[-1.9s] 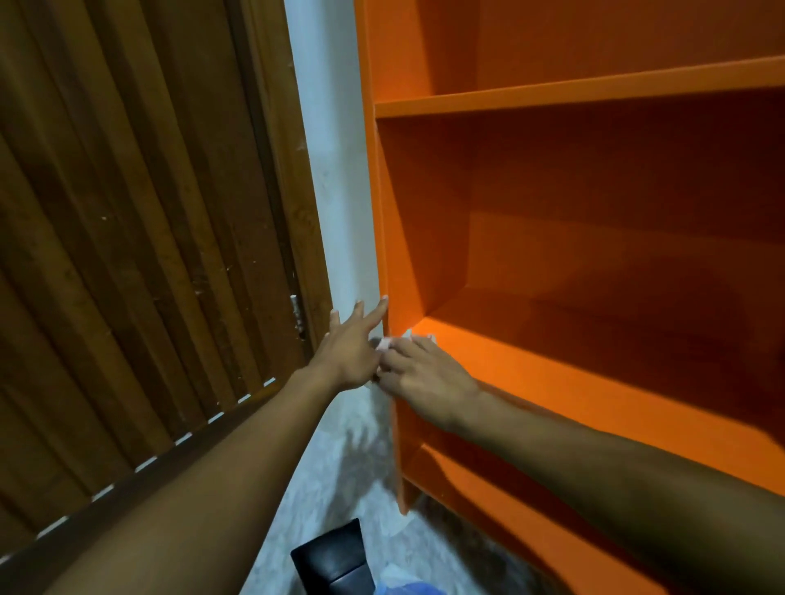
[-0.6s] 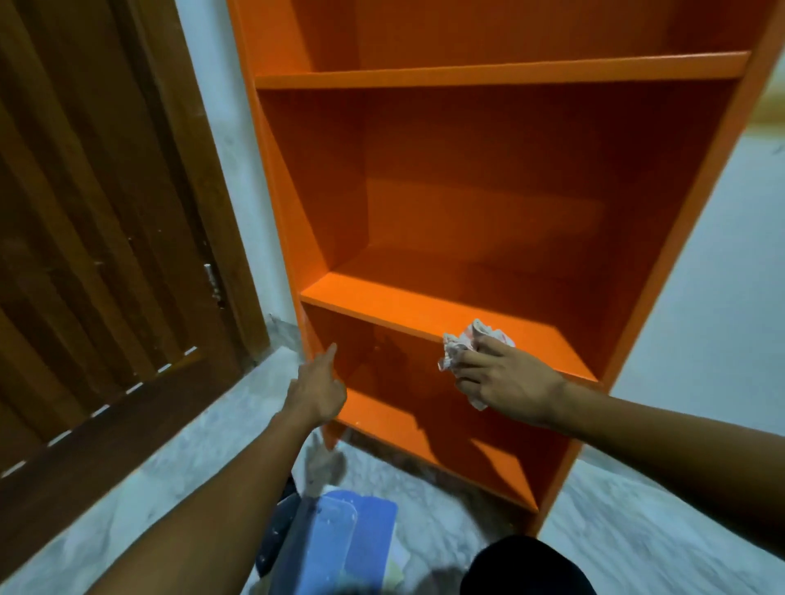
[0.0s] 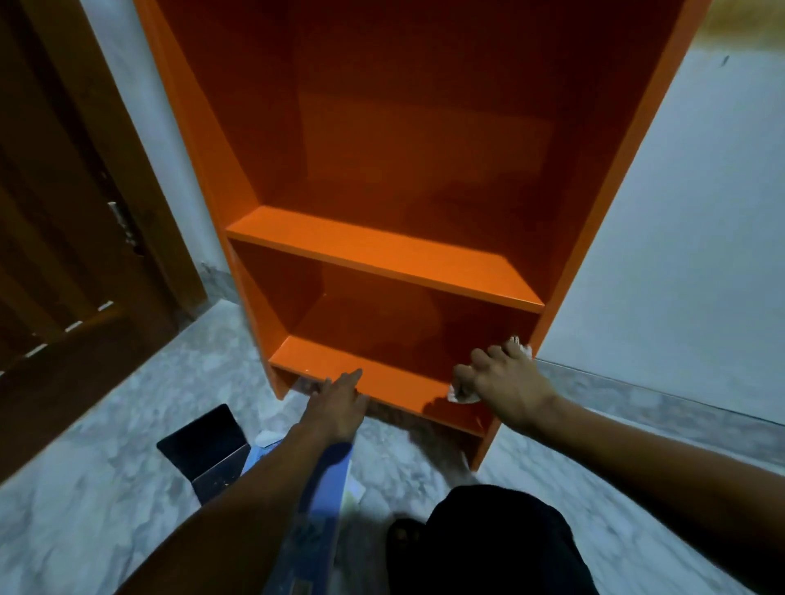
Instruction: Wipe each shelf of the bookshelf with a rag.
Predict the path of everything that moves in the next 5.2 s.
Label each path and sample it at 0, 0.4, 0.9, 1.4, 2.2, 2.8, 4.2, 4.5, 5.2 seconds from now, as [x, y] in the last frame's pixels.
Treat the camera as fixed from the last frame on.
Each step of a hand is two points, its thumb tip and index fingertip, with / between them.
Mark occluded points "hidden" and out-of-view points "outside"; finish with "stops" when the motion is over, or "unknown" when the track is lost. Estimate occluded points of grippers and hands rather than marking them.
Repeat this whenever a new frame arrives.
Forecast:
white rag with red stripes: [464, 390] [431, 385] [357, 417] [437, 366] [408, 343] [320, 397] hidden [304, 324] [279, 363]
left hand: [365, 394]/[357, 368] [333, 389]/[333, 381] [320, 405]/[315, 391] [319, 398]/[320, 368] [296, 396]/[297, 366] [288, 396]/[291, 361] unknown
right hand: [463, 382]/[460, 370] [442, 390]/[438, 374] [372, 428]/[350, 416] [434, 370]/[441, 390] [409, 351]/[399, 348] [332, 403]/[315, 394] unknown

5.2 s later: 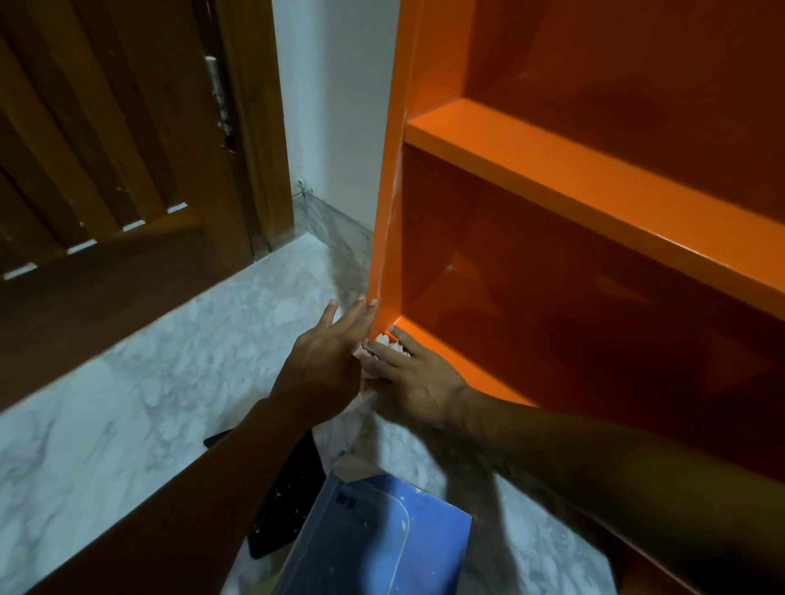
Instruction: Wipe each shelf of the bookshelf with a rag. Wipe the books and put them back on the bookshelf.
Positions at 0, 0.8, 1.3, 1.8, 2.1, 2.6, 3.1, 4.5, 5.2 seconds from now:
white rag with red stripes: [380, 351] [556, 500] [565, 508] [578, 520] [525, 502] [532, 490] [561, 452] outside [669, 446]
blue math textbook: [380, 540] [380, 540] [380, 540] [380, 540] [380, 540] [361, 579] [358, 591] [367, 362] [337, 453]
left hand: [366, 344]/[368, 301] [418, 448]/[434, 392] [464, 561]/[464, 507] outside/[332, 575] outside/[310, 540] [336, 574]/[302, 542] [344, 555]/[337, 566] [181, 344]/[255, 377] [199, 413]/[291, 449]
right hand: [398, 402]/[385, 380] [598, 540]/[590, 533] unknown

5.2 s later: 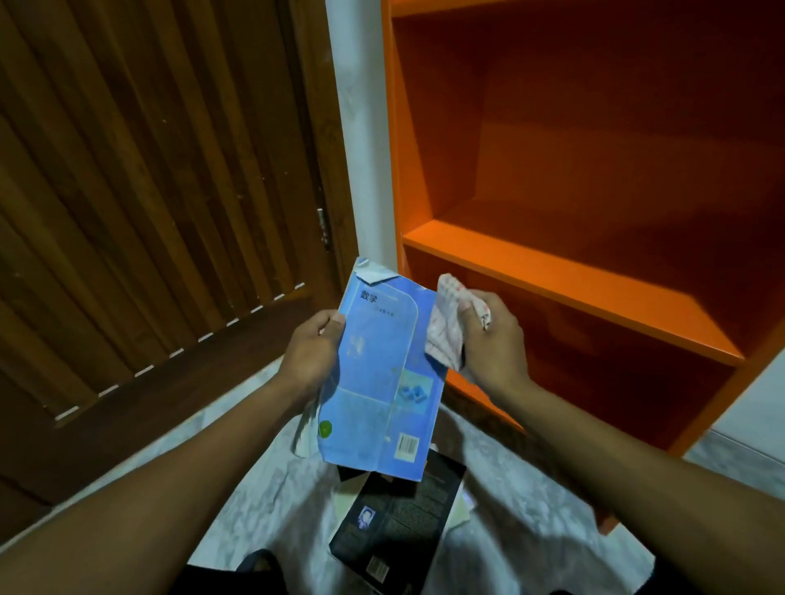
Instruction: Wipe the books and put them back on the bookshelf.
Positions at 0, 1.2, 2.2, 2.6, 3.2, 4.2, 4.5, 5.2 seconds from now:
white rag with red stripes: [450, 319] [366, 419] [438, 347] [402, 362] [443, 320] [401, 438] [440, 290] [347, 423]
blue math textbook: [380, 374] [343, 312] [376, 358] [357, 326] [357, 371] [319, 358] [357, 390] [308, 333]
left hand: [342, 307]/[358, 324] [297, 285]/[310, 279] [320, 318]/[289, 292] [389, 314]/[368, 309] [324, 319]/[339, 318] [280, 310]/[298, 308] [345, 336]/[362, 333] [285, 317]/[296, 298]
right hand: [465, 299]/[459, 294] [369, 422]/[359, 417] [406, 349]/[411, 327] [388, 372]/[388, 333] [457, 299]/[441, 304] [391, 409]/[396, 418] [435, 293]/[428, 277] [382, 435]/[336, 423]

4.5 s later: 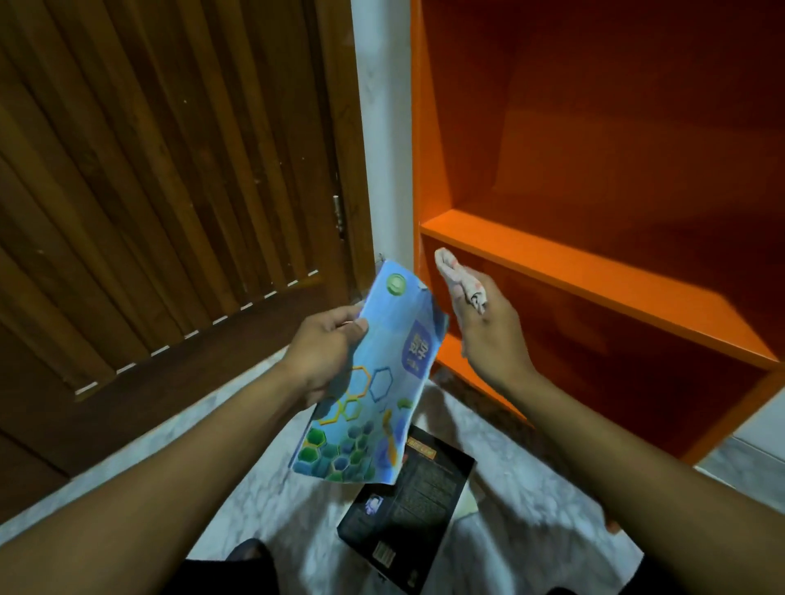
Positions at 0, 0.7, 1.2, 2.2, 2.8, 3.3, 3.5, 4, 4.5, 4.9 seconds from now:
white rag with red stripes: [460, 280] [361, 410] [429, 416] [493, 262] [543, 216] [564, 221] [563, 222] [511, 269] [430, 385] [435, 374]
blue math textbook: [372, 378] [324, 319] [343, 320] [429, 197] [476, 134] [493, 119] [490, 121] [488, 154] stops
black Cyber Law book: [407, 512] [407, 512] [407, 512] [407, 512] [407, 512] [407, 512] [407, 512] [407, 512] [414, 491] [427, 488]
left hand: [361, 323]/[379, 321] [301, 302]/[313, 283] [307, 279]/[326, 270] [367, 238]/[372, 233] [448, 175]/[448, 177] [459, 172]/[464, 164] [457, 168]/[451, 160] [405, 224]/[403, 223] [396, 483]/[378, 477] [407, 497]/[375, 471]
right hand: [455, 283]/[448, 267] [396, 424]/[351, 410] [406, 366]/[419, 345] [499, 203]/[521, 180] [557, 150]/[572, 138] [579, 155]/[585, 161] [578, 159]/[588, 151] [508, 239]/[526, 243] [424, 363]/[432, 361] [430, 351]/[434, 351]

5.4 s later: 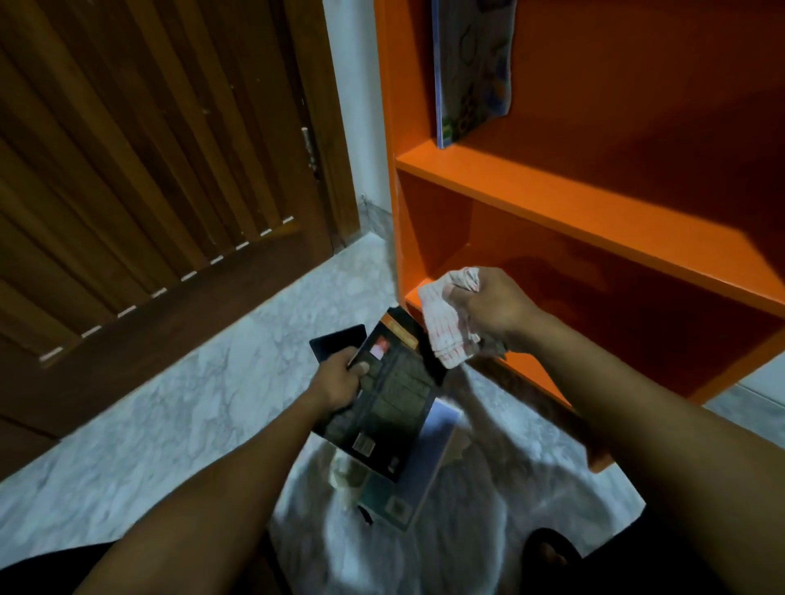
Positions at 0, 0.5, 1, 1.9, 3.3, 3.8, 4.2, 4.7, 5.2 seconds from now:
white rag with red stripes: [449, 319] [437, 299] [463, 283] [380, 313] [331, 355] [405, 385] [441, 288] [384, 300] [475, 236]
black Cyber Law book: [383, 395] [348, 289] [364, 297] [311, 266] [299, 262] [288, 260] [344, 293] [321, 239] [350, 290]
left hand: [363, 365]/[368, 371] [303, 265]/[323, 262] [322, 268]/[330, 242] [264, 230]/[283, 219] [264, 233]/[280, 230] [242, 232]/[265, 222] [292, 250]/[309, 258] [367, 245]/[362, 230] [312, 228]/[323, 207]
right hand: [446, 287]/[465, 305] [428, 267]/[413, 278] [434, 263]/[420, 260] [396, 331]/[371, 316] [326, 390]/[307, 350] [403, 316]/[408, 338] [395, 288]/[383, 285] [369, 322]/[374, 268] [489, 211]/[468, 203]

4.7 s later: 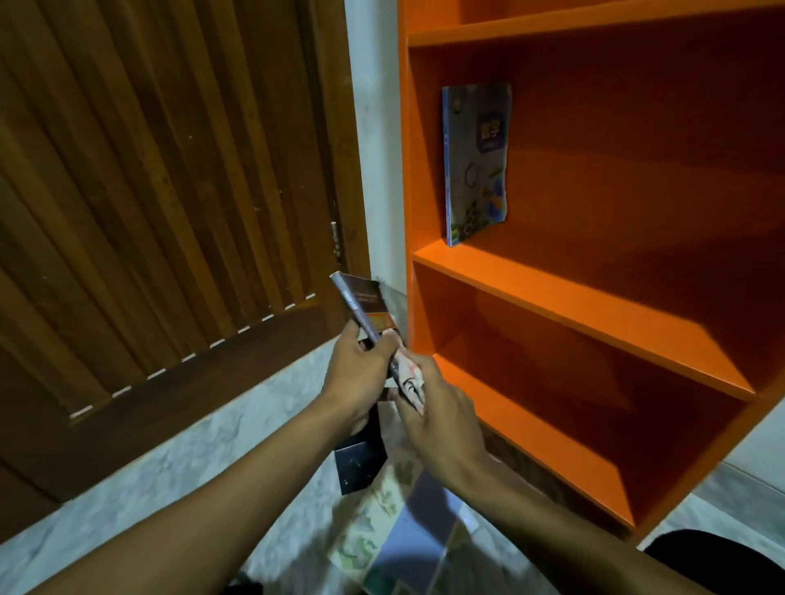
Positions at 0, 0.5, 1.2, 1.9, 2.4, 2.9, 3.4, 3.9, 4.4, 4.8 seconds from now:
white rag with red stripes: [405, 372] [480, 322] [382, 393] [439, 313] [356, 398] [408, 434] [447, 406] [502, 278] [559, 215] [566, 229]
black Cyber Law book: [365, 321] [387, 361] [336, 338] [391, 425] [347, 341] [351, 332] [401, 334] [435, 177] [492, 152] [503, 149]
left hand: [393, 326]/[388, 313] [350, 310]/[359, 294] [294, 305]/[310, 299] [385, 349]/[401, 334] [301, 306]/[314, 298] [304, 290]/[309, 271] [346, 332]/[358, 307] [384, 230]/[385, 226] [449, 196]/[450, 196] [458, 201]/[443, 190]
right hand: [391, 390]/[397, 345] [490, 303]/[474, 296] [387, 410]/[371, 393] [427, 322]/[429, 294] [357, 428]/[339, 398] [398, 375]/[408, 376] [440, 345]/[435, 339] [496, 207]/[516, 187] [559, 132]/[573, 152] [569, 160]/[578, 153]

